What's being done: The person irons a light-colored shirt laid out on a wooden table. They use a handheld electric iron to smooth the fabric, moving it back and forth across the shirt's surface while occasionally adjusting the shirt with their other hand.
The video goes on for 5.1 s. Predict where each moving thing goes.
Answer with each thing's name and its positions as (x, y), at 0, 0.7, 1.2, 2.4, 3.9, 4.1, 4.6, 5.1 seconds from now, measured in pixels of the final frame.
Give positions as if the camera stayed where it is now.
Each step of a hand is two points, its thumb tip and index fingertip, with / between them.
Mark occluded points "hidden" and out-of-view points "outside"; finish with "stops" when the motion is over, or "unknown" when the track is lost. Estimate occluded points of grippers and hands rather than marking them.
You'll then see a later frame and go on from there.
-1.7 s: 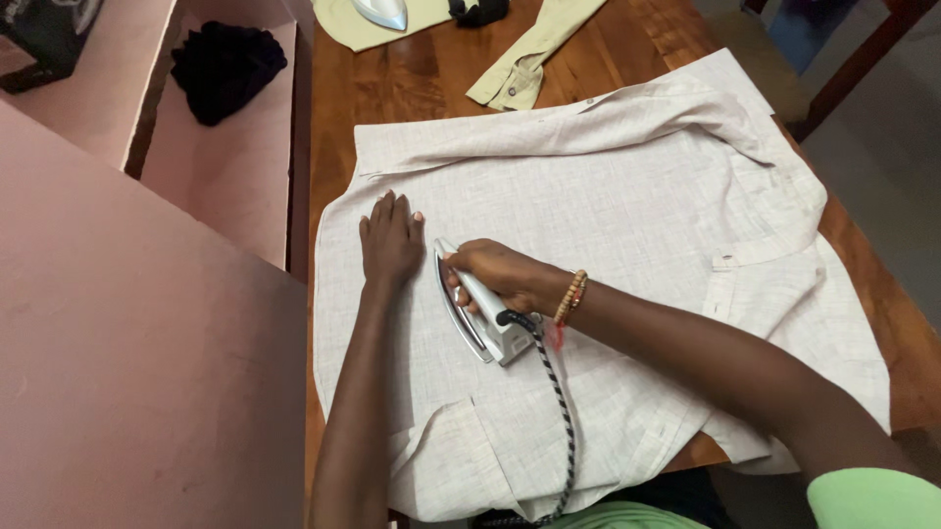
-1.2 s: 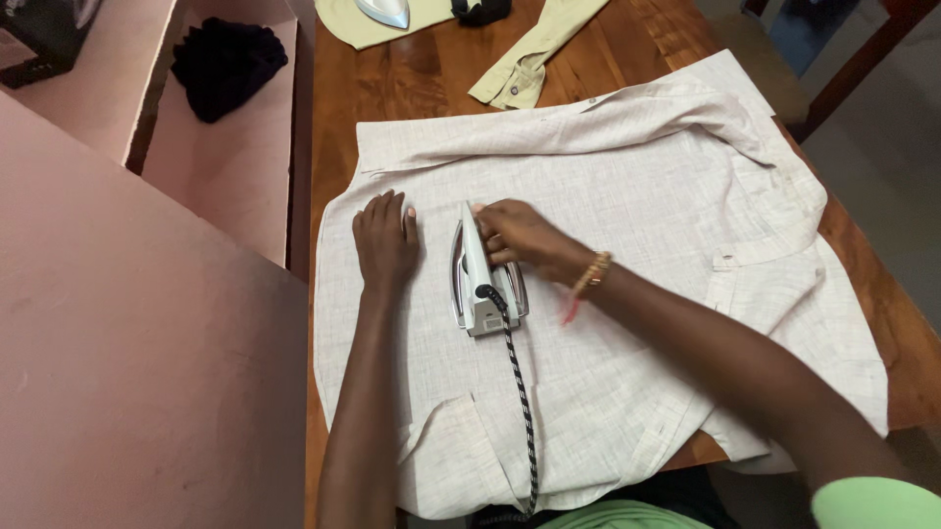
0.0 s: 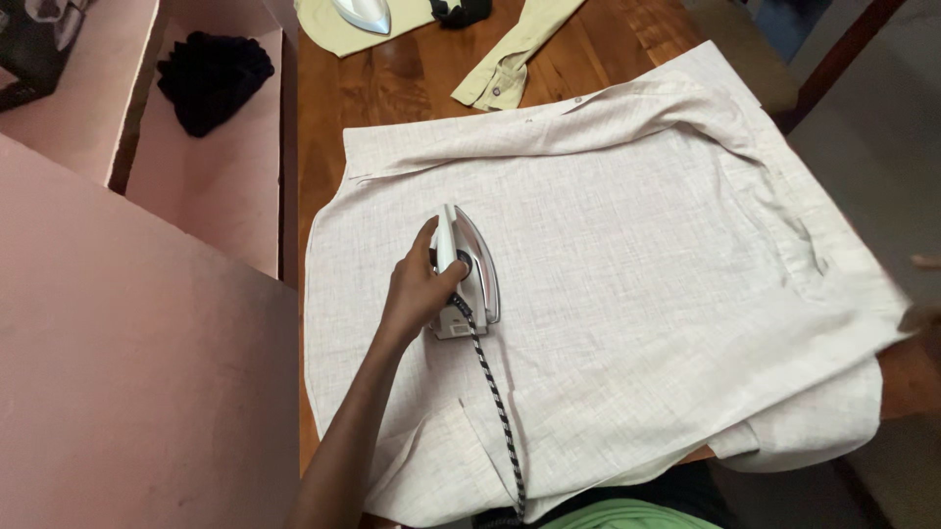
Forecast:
white electric iron with striped cord: (462, 275) (464, 267) (455, 268) (459, 368) (682, 170) (675, 161) (668, 148) (661, 155)
left hand: (463, 270)/(431, 219) (441, 216)/(423, 209) (382, 216)/(383, 202) (353, 215)/(347, 207) (368, 227)/(355, 216) (368, 228)/(355, 216) (367, 221)/(351, 208) (363, 216)/(349, 203)
right hand: (821, 294)/(817, 285) (553, 263)/(548, 246) (435, 266)/(438, 225) (470, 361)/(432, 339) (694, 157)/(692, 132) (687, 144)/(697, 118) (674, 129)/(690, 105) (661, 134)/(678, 119)

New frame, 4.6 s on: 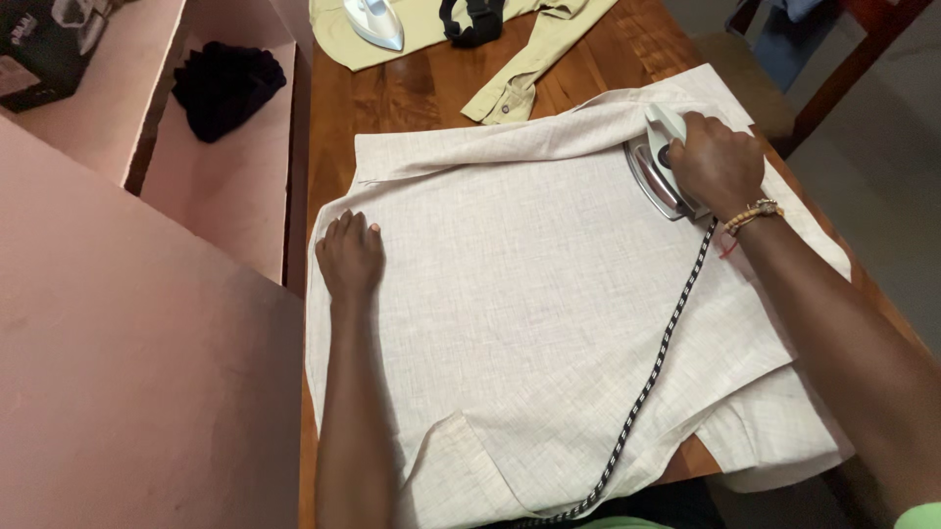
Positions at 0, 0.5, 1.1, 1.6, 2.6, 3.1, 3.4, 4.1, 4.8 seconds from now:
white electric iron with striped cord: (668, 165) (661, 170) (524, 314) (480, 366) (531, 267) (568, 232) (605, 215) (628, 198) (521, 292)
left hand: (374, 228)/(359, 215) (371, 223)/(357, 210) (412, 223)/(403, 209) (421, 228)/(404, 210) (422, 243)/(404, 229) (418, 242)/(402, 220) (418, 243)/(403, 221) (517, 335)/(516, 318) (547, 463)/(527, 434)
right hand: (673, 146)/(689, 124) (661, 150)/(677, 137) (550, 289)/(523, 276) (491, 344)/(468, 335) (545, 256)/(533, 232) (583, 217)/(580, 192) (621, 197)/(620, 174) (638, 184)/(653, 165) (537, 268)/(537, 245)

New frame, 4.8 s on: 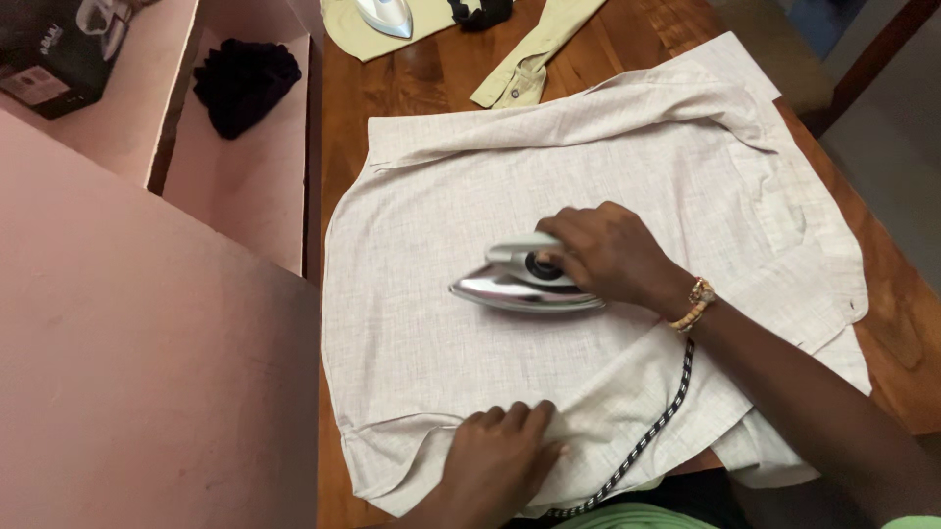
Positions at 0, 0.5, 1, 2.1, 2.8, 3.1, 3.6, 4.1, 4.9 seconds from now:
white electric iron with striped cord: (529, 279) (571, 176) (565, 169) (589, 188) stops
left hand: (557, 451)/(537, 422) (514, 450)/(501, 431) (511, 446)/(502, 430) (505, 470)/(485, 440) (477, 515)/(469, 493) (454, 503)/(446, 478) (420, 304)/(407, 283) (390, 243)/(363, 226) (382, 216)/(370, 210)
right hand: (545, 255)/(546, 232) (601, 179)/(603, 160) (587, 192)/(599, 170) (645, 252)/(654, 184) (780, 344)/(777, 324) (804, 340)/(797, 327) (799, 366)/(792, 354) (764, 190)/(742, 180) (623, 137)/(647, 110)

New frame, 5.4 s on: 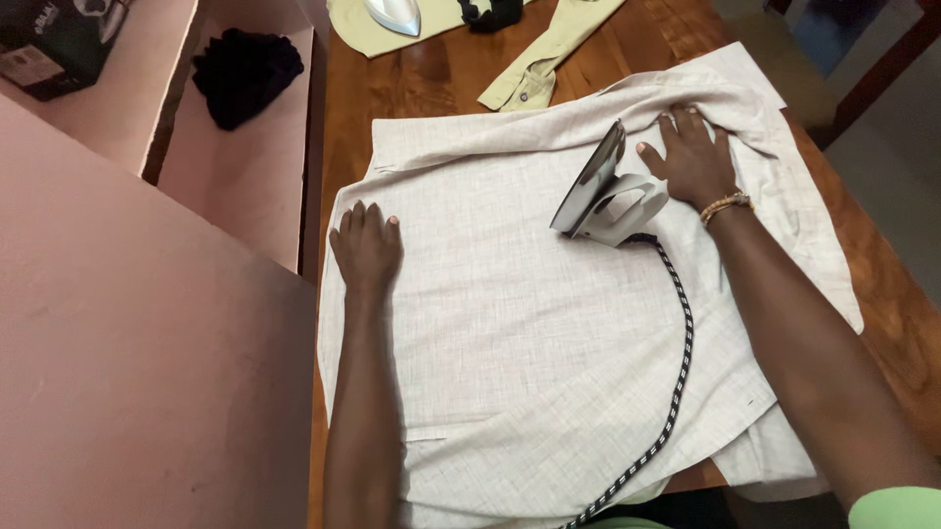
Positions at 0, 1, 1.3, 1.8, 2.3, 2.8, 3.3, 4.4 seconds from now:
white electric iron with striped cord: (606, 195) (606, 195) (608, 192) (593, 176) (574, 167) (499, 289) (480, 370) (475, 321)
left hand: (393, 220)/(374, 205) (391, 227)/(375, 211) (390, 227)/(375, 212) (391, 227)/(377, 216) (390, 232)/(373, 218) (386, 230)/(368, 214) (386, 229)/(367, 213) (383, 226)/(367, 224)
right hand: (636, 145)/(661, 108) (663, 209)/(652, 177) (651, 241)/(666, 203) (625, 195)/(651, 180) (590, 192)/(594, 182) (519, 288)/(495, 271) (483, 377)/(462, 360) (484, 304)/(473, 286)

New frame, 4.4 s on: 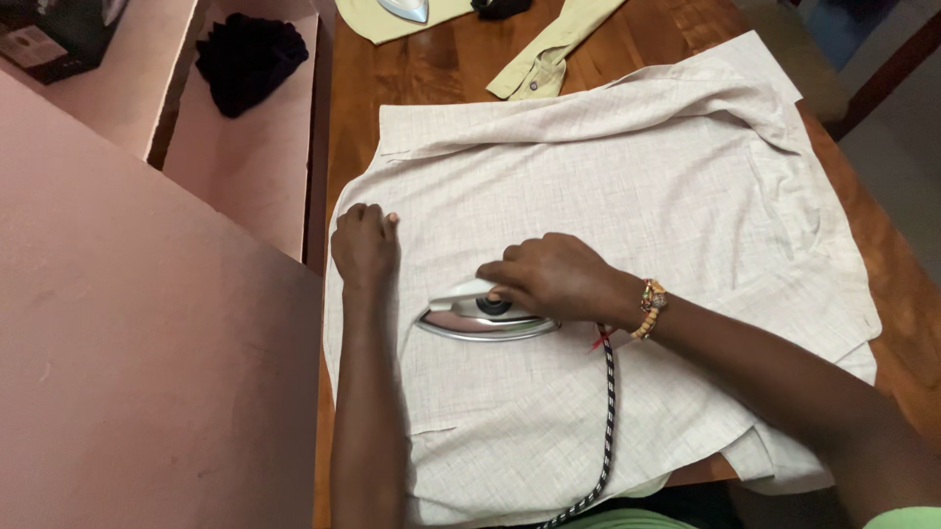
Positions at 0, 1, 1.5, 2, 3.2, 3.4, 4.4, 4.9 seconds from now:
white electric iron with striped cord: (488, 312) (519, 227) (571, 186) (629, 142) (473, 335) (465, 356) (447, 261) (507, 199)
left hand: (394, 216)/(378, 213) (406, 223)/(387, 209) (406, 222)/(383, 203) (408, 221)/(382, 201) (345, 206)/(353, 202) (335, 206)/(347, 200) (369, 210)/(369, 205) (389, 222)/(374, 204)
right hand: (495, 296)/(485, 277) (522, 212)/(527, 189) (577, 163)/(583, 146) (635, 110)/(649, 98) (480, 318)/(458, 299) (471, 345)/(446, 323) (447, 255)/(447, 225) (505, 190)/(512, 164)

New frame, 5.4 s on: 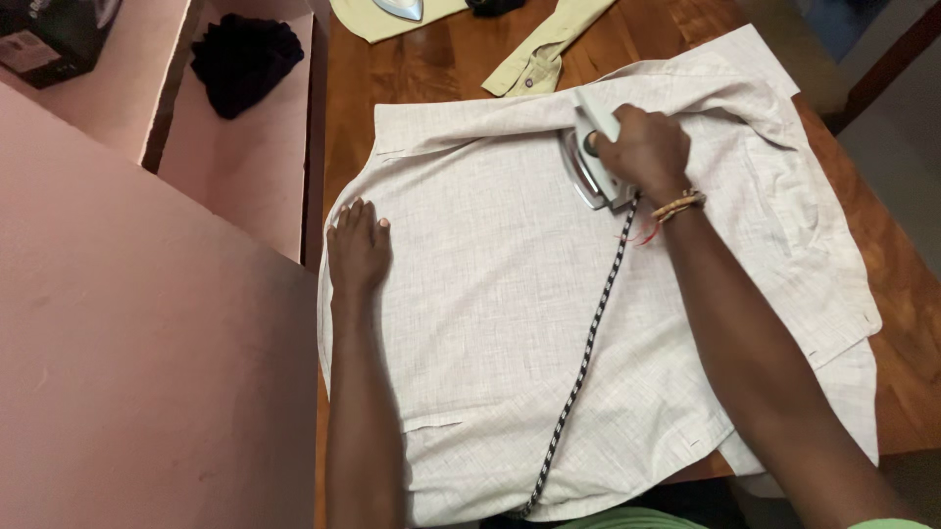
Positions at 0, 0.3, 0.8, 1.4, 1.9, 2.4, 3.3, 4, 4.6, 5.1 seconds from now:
white electric iron with striped cord: (597, 154) (625, 160) (501, 305) (479, 364) (467, 357) (465, 320) (495, 254) (546, 213) (611, 182) (633, 161)
right hand: (592, 140)/(614, 126) (618, 149)/(637, 134) (515, 291)/(505, 269) (489, 370)/(482, 337) (452, 358)/(442, 339) (451, 314)/(444, 293) (480, 230)/(485, 211) (530, 186)/(544, 170) (596, 139)/(595, 147) (630, 115)/(630, 126)

